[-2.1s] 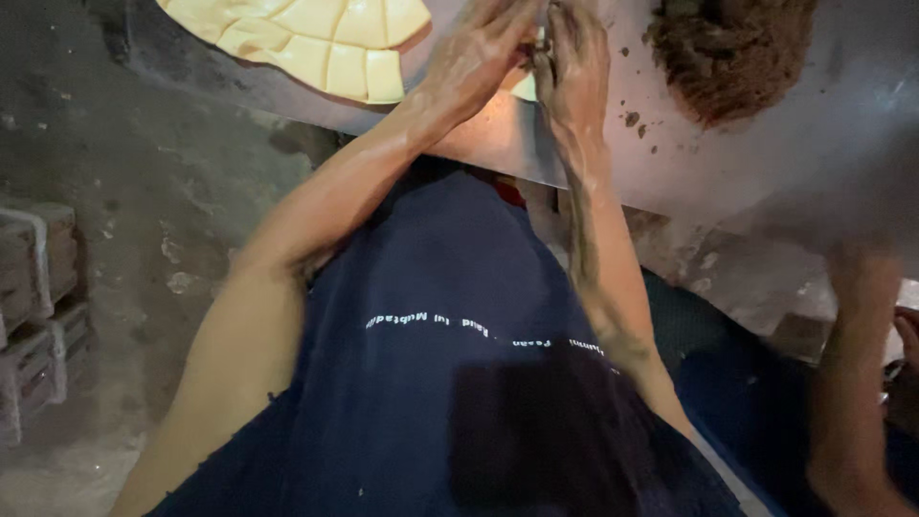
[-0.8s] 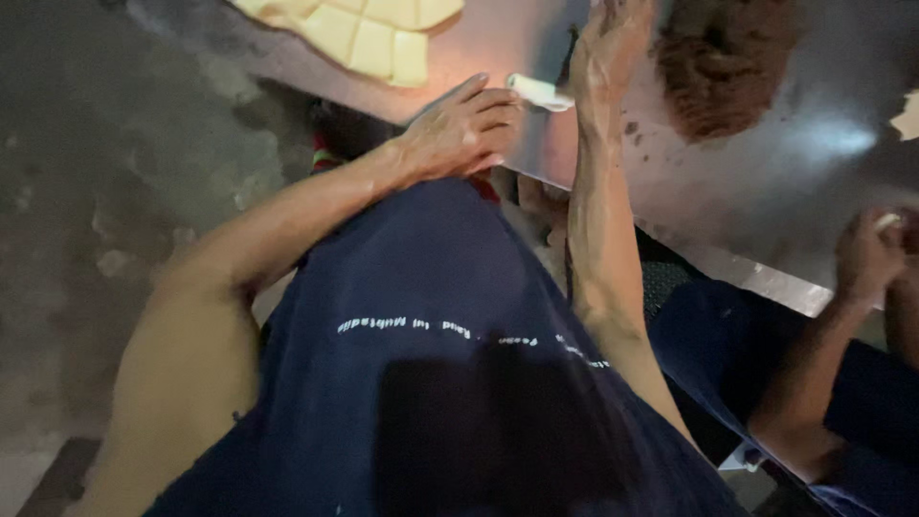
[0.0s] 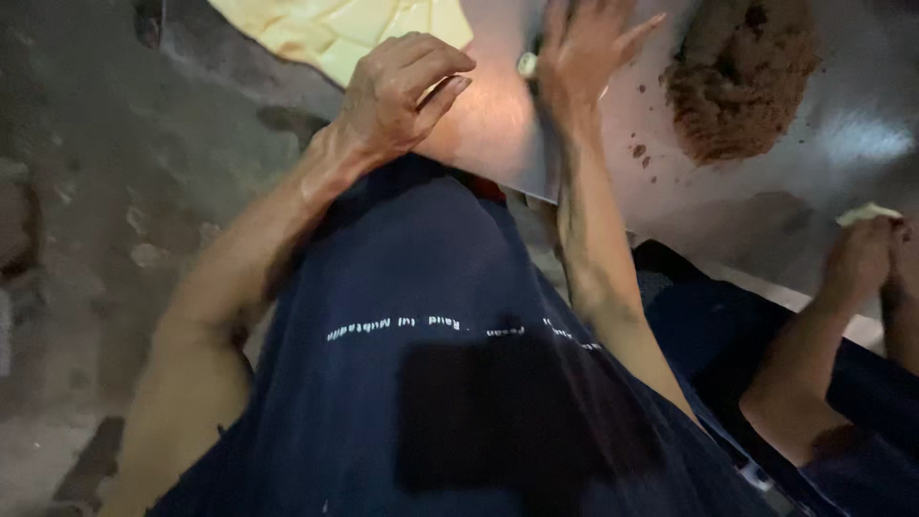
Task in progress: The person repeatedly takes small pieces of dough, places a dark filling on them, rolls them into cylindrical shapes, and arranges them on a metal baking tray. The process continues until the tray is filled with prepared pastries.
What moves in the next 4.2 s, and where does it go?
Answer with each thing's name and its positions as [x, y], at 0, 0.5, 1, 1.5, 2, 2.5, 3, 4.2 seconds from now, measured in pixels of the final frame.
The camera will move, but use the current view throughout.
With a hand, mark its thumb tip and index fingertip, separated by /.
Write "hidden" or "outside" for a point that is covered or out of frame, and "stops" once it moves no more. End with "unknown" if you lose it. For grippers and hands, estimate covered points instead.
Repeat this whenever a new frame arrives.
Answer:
pale dough piece: [534, 66] [509, 115] outside outside stops
pale dough piece: hidden hidden outside [518, 79] [464, 37] [534, 16] [541, 87] [637, 130]
small dough scrap: hidden hidden hidden outside outside [551, 16] hidden hidden
left hand: [460, 80]/[457, 66] outside outside [522, 61]/[518, 68] outside/[448, 27] outside [518, 140]/[536, 111] [655, 69]/[644, 56]
right hand: [543, 19]/outside [533, 125]/[538, 96] outside outside outside [536, 38]/[534, 16] [738, 109]/[749, 93] [695, 147]/[662, 139]

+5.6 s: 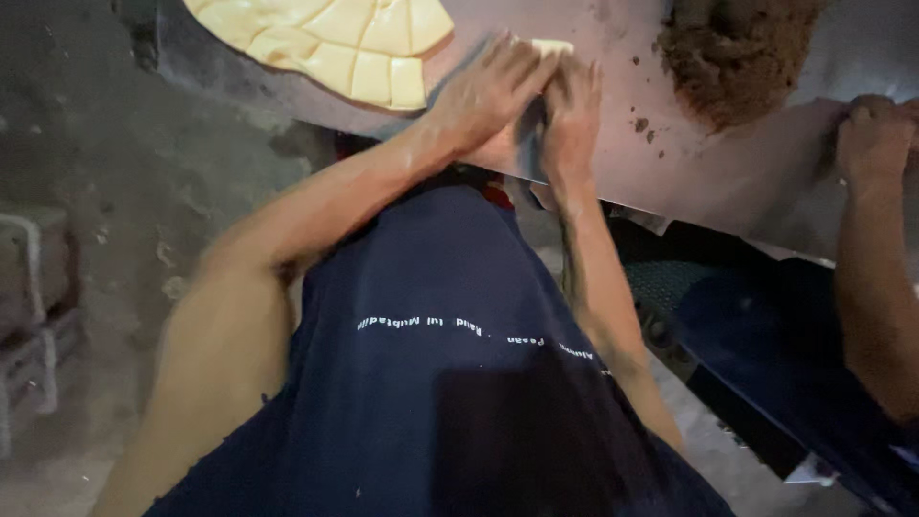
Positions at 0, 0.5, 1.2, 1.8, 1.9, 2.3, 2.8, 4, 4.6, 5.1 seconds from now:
pale dough piece: [549, 50] [540, 84] [529, 71] outside outside outside outside hidden hidden hidden
pale dough piece: hidden hidden hidden hidden hidden hidden hidden [674, 65] [606, 128] [551, 61]
left hand: [524, 89]/[555, 43] [513, 164]/[531, 108] [509, 81]/[502, 64] [579, 67]/[580, 8] [636, 75]/[646, 10] [622, 75]/[639, 28] [624, 79]/[641, 40] [673, 69]/[684, 20] [609, 88]/[596, 72] [542, 149]/[558, 105]
right hand: [542, 86]/[545, 57] [546, 118]/[546, 92] [533, 17]/outside outside outside outside outside [725, 64]/[707, 51] [640, 128]/[622, 120] [683, 145]/[709, 121]

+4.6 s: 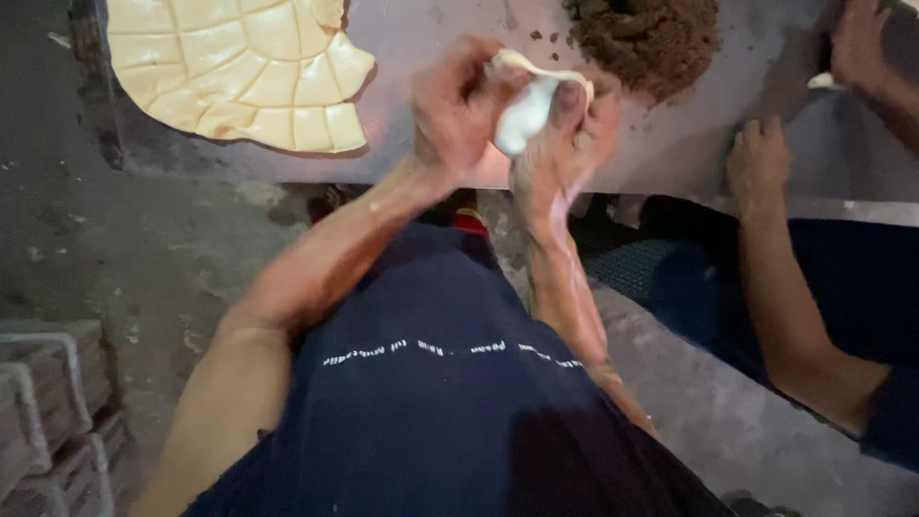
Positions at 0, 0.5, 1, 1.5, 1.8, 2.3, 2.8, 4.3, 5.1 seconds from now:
pale dough piece: [531, 103] [479, 64] [470, 90] [492, 106] [493, 93] [485, 118] [473, 93] hidden hidden
left hand: [520, 67]/[508, 58] [494, 144]/[497, 101] [457, 167]/[466, 129] [486, 108]/[498, 59] [482, 156]/[488, 106] [477, 192]/[479, 154] [397, 156]/[389, 143] [473, 74]/[460, 71] unknown
right hand: [556, 93]/[547, 94] [638, 111]/[654, 82] [563, 115]/[562, 89] [496, 104]/[491, 76] [505, 132]/[499, 101] [505, 100]/[509, 91] [477, 50]/outside outside outside

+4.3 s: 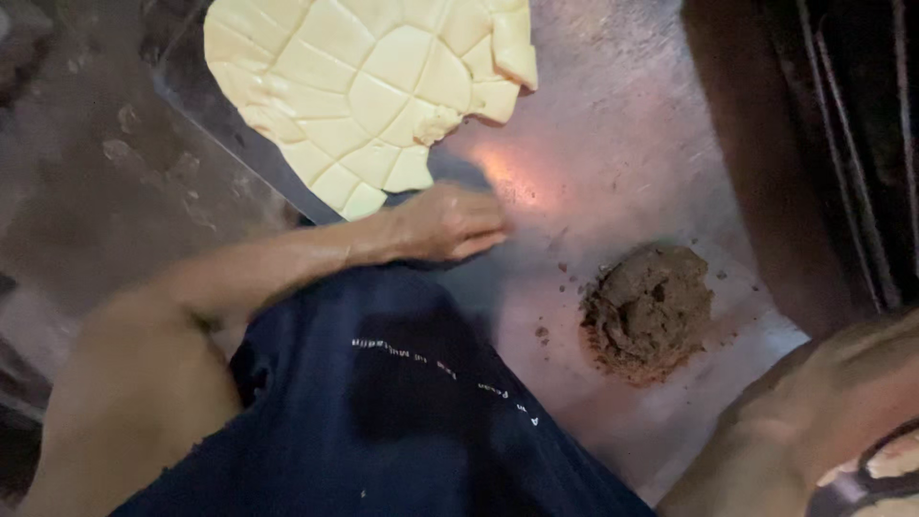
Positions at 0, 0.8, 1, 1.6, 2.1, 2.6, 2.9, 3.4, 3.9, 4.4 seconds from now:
pale dough piece: [517, 60] outside outside [647, 236] [538, 301] [533, 285] [494, 235] [504, 236] [496, 237] [499, 249]
right hand: [735, 335]/[747, 310] [549, 24]/outside outside [638, 245]/[660, 220] [554, 305]/[564, 280] [562, 319]/[595, 318] [598, 331]/[611, 321] [500, 244]/[512, 221] [486, 267]/[499, 247] [486, 272]/[494, 257]

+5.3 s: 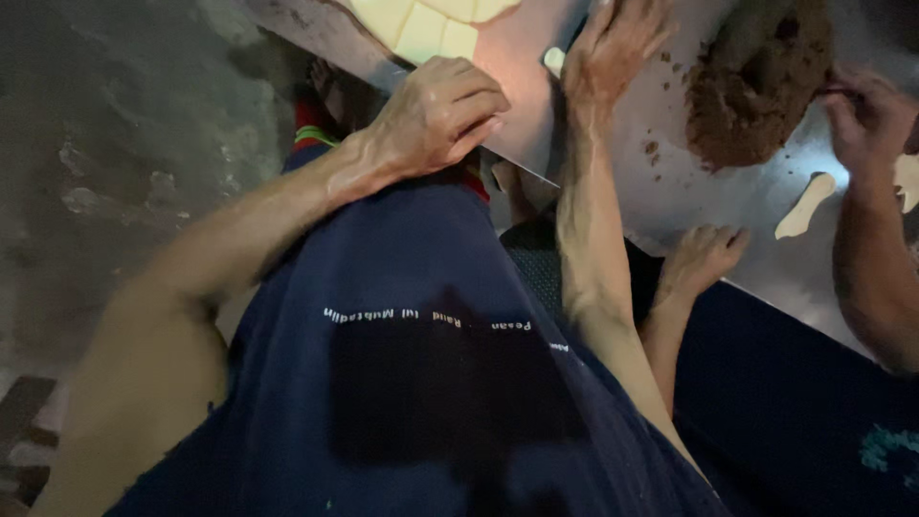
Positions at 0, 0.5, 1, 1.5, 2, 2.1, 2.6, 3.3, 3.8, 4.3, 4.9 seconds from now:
pale dough piece: [559, 60] [549, 70] [557, 88] hidden hidden hidden hidden hidden hidden hidden hidden
pale dough piece: hidden hidden hidden outside outside outside outside outside [655, 133] [579, 94] [575, 71]
left hand: [496, 126]/[497, 109] [496, 64]/[493, 56] [528, 96]/[525, 87] [557, 93]/[559, 77] [562, 107]/[559, 101] [586, 59]/[578, 50] outside [757, 17]/outside [684, 102]/[677, 77] [540, 181]/[590, 156] [547, 88]/[574, 47]
right hand: [587, 16]/outside [572, 32]/outside [578, 94]/[591, 65] outside outside outside outside outside [710, 156]/[668, 137] [679, 147]/[702, 129] [559, 96]/[565, 64]

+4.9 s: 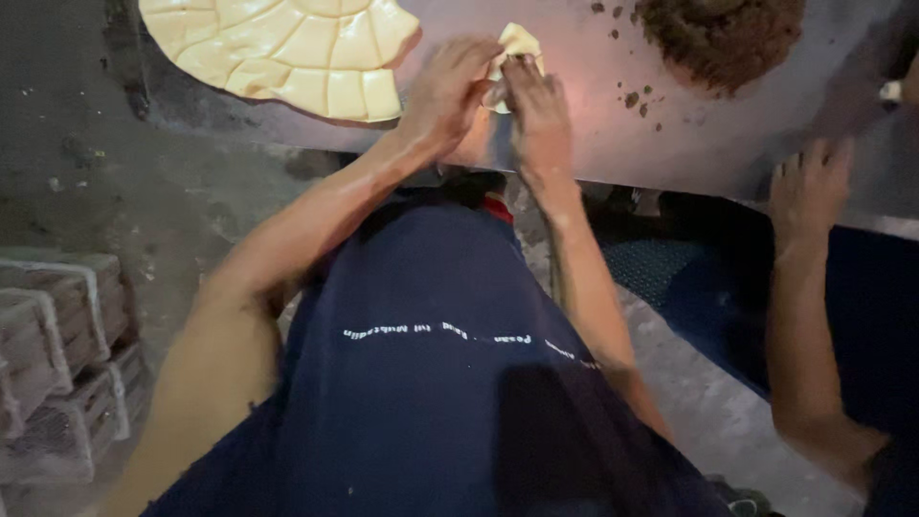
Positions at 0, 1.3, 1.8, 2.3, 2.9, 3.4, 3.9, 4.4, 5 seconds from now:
pale dough piece: [514, 60] [521, 106] [500, 85] [575, 4] outside hidden hidden hidden hidden
pale dough piece: hidden hidden hidden hidden hidden hidden outside outside [557, 99]
left hand: [491, 86]/[498, 41] [510, 150]/[508, 125] [479, 86]/[476, 64] outside [491, 43]/[487, 34] outside outside outside [578, 29]/[562, 29]
right hand: [514, 88]/[506, 58] [523, 131]/[515, 115] [500, 35]/outside [615, 9]/outside outside outside outside [554, 9]/[556, 5] [609, 95]/[588, 102]

